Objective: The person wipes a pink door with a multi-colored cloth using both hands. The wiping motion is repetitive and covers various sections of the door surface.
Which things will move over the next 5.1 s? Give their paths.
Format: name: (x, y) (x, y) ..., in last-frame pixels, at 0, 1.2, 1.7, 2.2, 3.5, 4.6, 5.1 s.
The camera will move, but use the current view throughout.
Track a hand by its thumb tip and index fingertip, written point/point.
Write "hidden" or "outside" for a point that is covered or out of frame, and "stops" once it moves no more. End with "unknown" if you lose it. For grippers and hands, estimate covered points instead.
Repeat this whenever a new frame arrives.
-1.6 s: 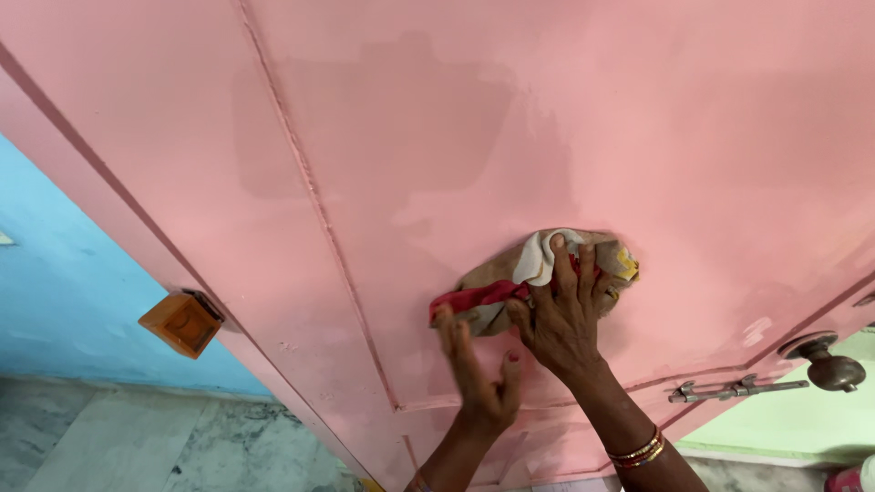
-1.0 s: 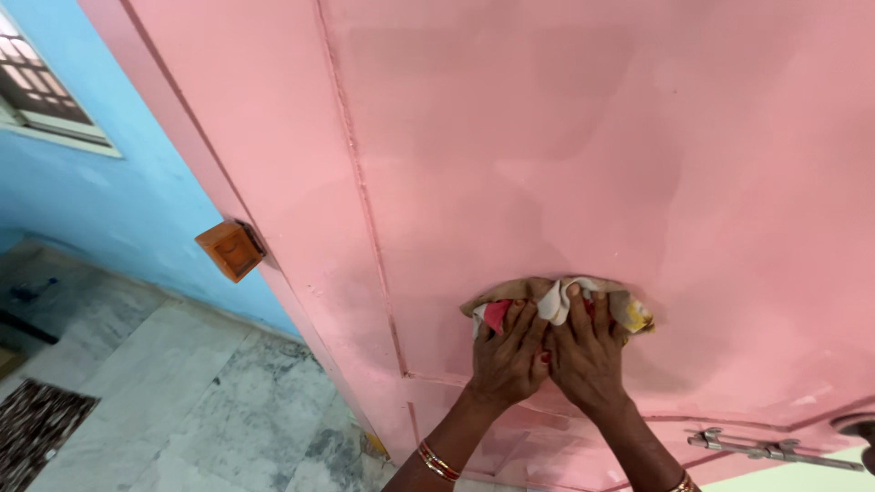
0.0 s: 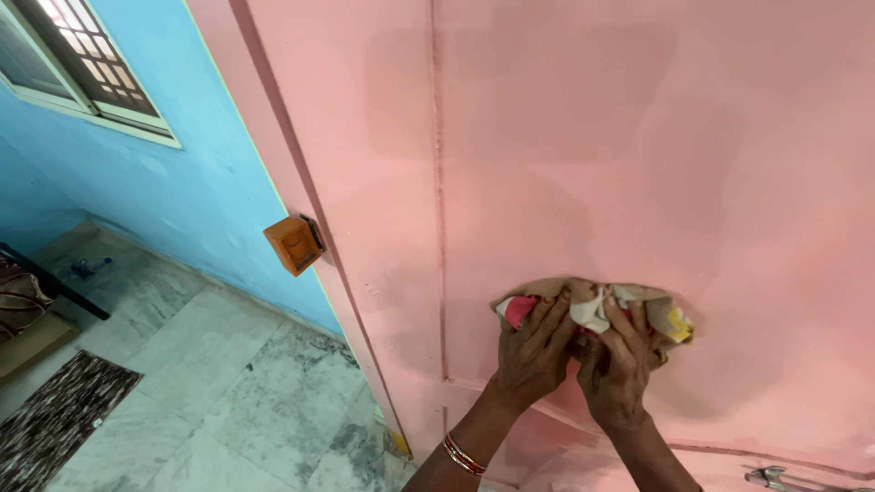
multi-colored cloth: (595, 314) (604, 275) (527, 243) (677, 139) (679, 59) (723, 167) outside
left hand: (569, 335)/(571, 308) (574, 301)/(571, 263) (534, 278)/(483, 243) (628, 206)/(617, 148) (630, 157)/(601, 89) (693, 222)/(663, 167) outside
right hand: (591, 329)/(601, 319) (584, 298)/(590, 257) (502, 279)/(488, 233) (655, 192)/(653, 122) (648, 139)/(633, 49) (703, 210)/(712, 147) outside

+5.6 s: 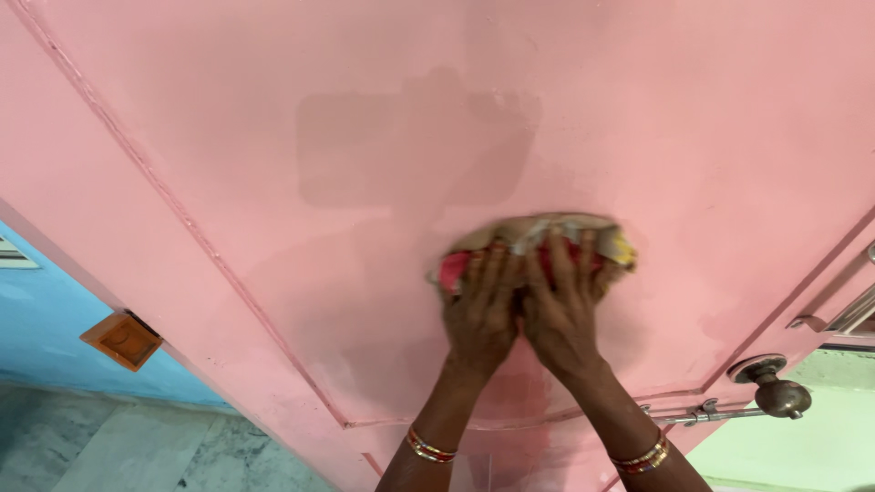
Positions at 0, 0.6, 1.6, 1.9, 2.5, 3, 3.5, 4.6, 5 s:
multi-colored cloth: (536, 254) (591, 177) (486, 207) (581, 94) (724, 216) (643, 195) (814, 123) (779, 72) outside
left hand: (518, 283)/(512, 249) (575, 226)/(563, 182) (483, 249)/(454, 212) (565, 160)/(535, 108) (706, 252)/(710, 212) (627, 236)/(600, 198) (790, 178)/(794, 127) (762, 138)/(735, 86) outside
right hand: (532, 284)/(528, 243) (582, 219)/(581, 167) (487, 238)/(467, 196) (574, 145)/(557, 82) (712, 252)/(726, 206) (644, 225)/(630, 180) (800, 170)/(819, 113) (770, 116)/(776, 53) outside

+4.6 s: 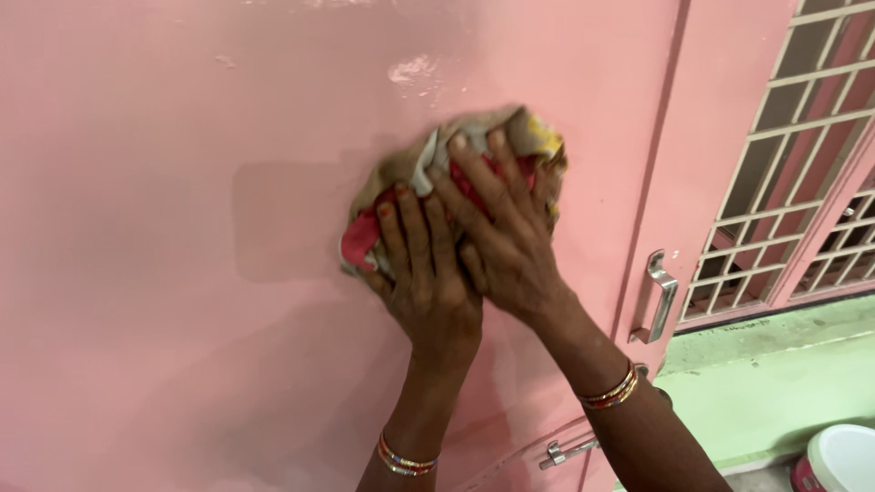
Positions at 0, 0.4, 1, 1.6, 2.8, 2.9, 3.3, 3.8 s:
multi-colored cloth: (454, 186) (558, 154) (587, 258) (548, 365) (543, 349) (527, 365) (450, 396) (420, 305)
left hand: (464, 241)/(430, 199) (559, 202)/(543, 156) (577, 295)/(587, 256) (534, 397)/(547, 365) (533, 374)/(541, 348) (519, 388)/(522, 363) (435, 425)/(435, 396) (419, 340)/(397, 305)
right hand: (460, 223)/(439, 174) (560, 184)/(557, 134) (587, 283)/(601, 243) (549, 388)/(559, 356) (544, 368)/(552, 336) (530, 388)/(535, 354) (459, 425)/(454, 390) (432, 333)/(414, 298)

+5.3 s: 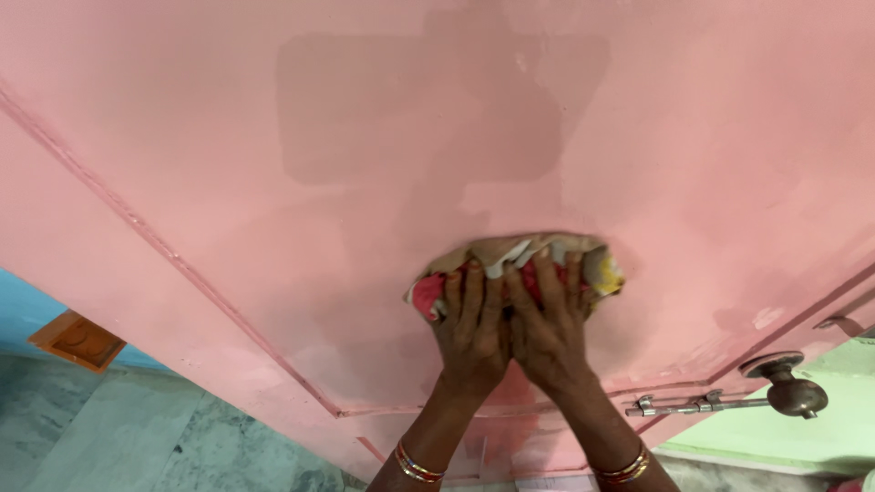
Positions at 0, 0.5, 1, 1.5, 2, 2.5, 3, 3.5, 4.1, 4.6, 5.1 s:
multi-colored cloth: (517, 275) (572, 308) (454, 329) (499, 193) (588, 266) (488, 336) (361, 340) (415, 313) (334, 341) (305, 247) (350, 323)
left hand: (506, 311)/(494, 276) (553, 335)/(563, 307) (439, 353)/(432, 327) (486, 246)/(459, 197) (559, 301)/(568, 263) (460, 358)/(471, 333) (347, 360)/(341, 338) (390, 341)/(390, 316) (335, 364)/(312, 342) (306, 301)/(269, 265) (343, 353)/(326, 320)
right hand: (517, 303)/(511, 270) (566, 331)/(577, 301) (452, 361)/(448, 329) (489, 237)/(481, 185) (579, 292)/(590, 249) (484, 361)/(493, 331) (362, 366)/(352, 339) (414, 340)/(420, 314) (319, 370)/(300, 347) (297, 295)/(272, 259) (342, 357)/(330, 322)

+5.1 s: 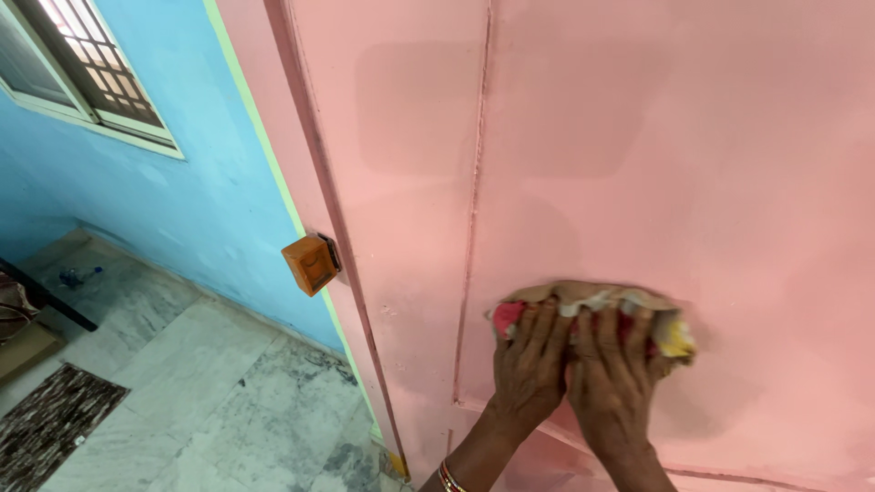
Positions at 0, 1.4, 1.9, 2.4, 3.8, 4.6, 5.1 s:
multi-colored cloth: (592, 320) (731, 254) (574, 252) (686, 69) (467, 346) (380, 284) (445, 310)
left hand: (563, 346)/(560, 309) (667, 292)/(681, 244) (558, 301)/(522, 259) (650, 181)/(620, 112) (452, 368)/(439, 343) (412, 306)/(341, 295) (441, 334)/(415, 308)
right hand: (579, 349)/(585, 313) (703, 284)/(730, 226) (543, 292)/(530, 235) (618, 134)/(607, 35) (461, 369)/(449, 337) (368, 321)/(340, 279) (428, 329)/(416, 298)

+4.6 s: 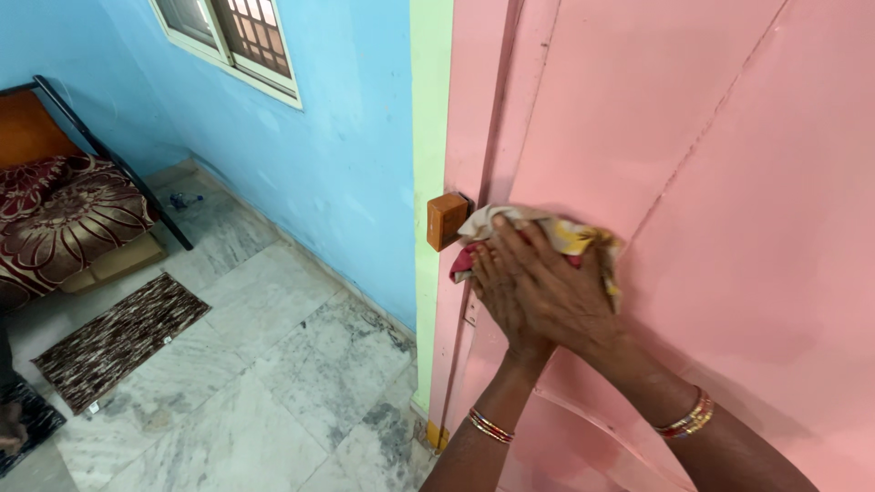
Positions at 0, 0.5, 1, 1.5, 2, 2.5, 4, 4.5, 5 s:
multi-colored cloth: (536, 249) (589, 288) (526, 253) (585, 138) (607, 240) (566, 161) outside outside outside
left hand: (560, 277)/(496, 251) (570, 312)/(552, 280) (563, 257)/(501, 235) (603, 204)/(525, 166) (593, 281)/(553, 240) (586, 221)/(524, 181) (664, 83)/(584, 14) outside (792, 190)/(825, 99)
right hand: (516, 281)/(501, 236) (571, 302)/(568, 269) (503, 285)/(484, 242) (547, 185)/(531, 121) (578, 266)/(574, 213) (532, 205)/(504, 150) (583, 21)/outside outside (841, 115)/outside

